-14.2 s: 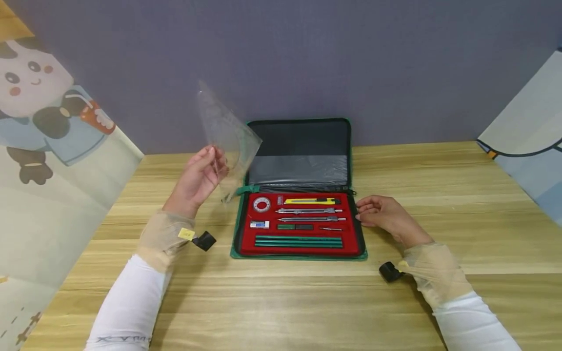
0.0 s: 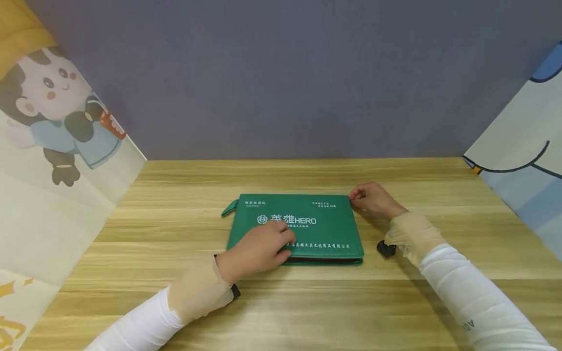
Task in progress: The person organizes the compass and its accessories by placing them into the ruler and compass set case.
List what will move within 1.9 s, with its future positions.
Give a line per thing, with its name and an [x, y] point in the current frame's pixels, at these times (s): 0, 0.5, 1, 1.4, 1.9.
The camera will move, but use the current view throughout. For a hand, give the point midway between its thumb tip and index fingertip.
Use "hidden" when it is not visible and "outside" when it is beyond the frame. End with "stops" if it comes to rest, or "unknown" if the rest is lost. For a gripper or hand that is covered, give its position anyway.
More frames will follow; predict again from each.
right hand: [354, 202] [355, 203] [358, 199] [364, 201] [368, 217]

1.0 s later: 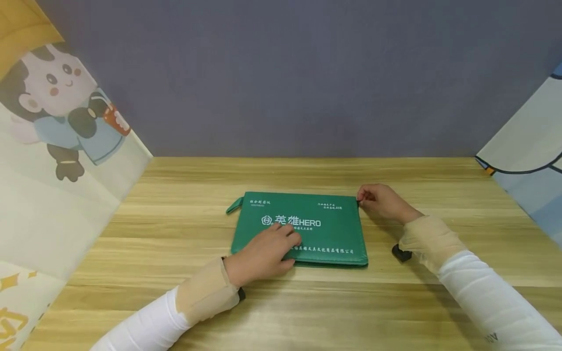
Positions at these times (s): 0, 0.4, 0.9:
right hand: [365, 202] [370, 205] [374, 222]

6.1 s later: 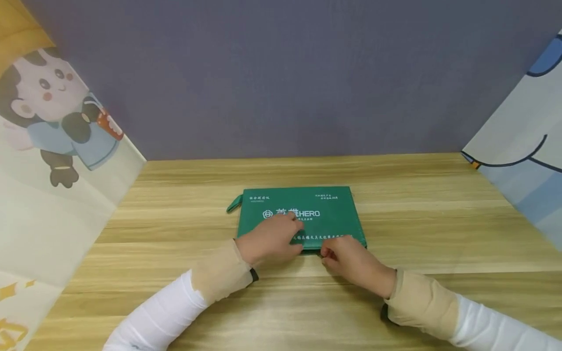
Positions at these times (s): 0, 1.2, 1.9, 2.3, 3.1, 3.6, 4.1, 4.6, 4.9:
left hand: [304, 240] [289, 219] [296, 240] [301, 237] [299, 221] [301, 221] [301, 221] stops
right hand: [326, 263] [345, 236] [345, 204] [337, 195] [340, 199] [346, 207] [355, 236] [361, 269] [357, 276]

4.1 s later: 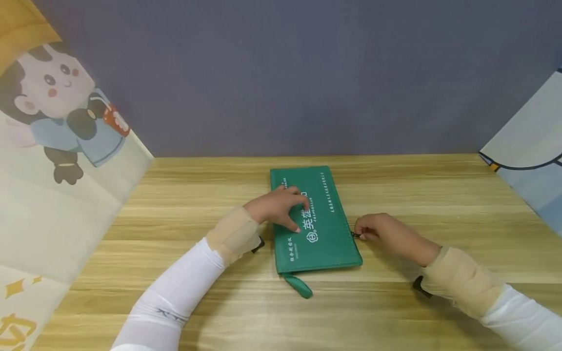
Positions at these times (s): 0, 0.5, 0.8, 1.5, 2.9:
right hand: [363, 240] [368, 276] [364, 283] [340, 286] [290, 292]

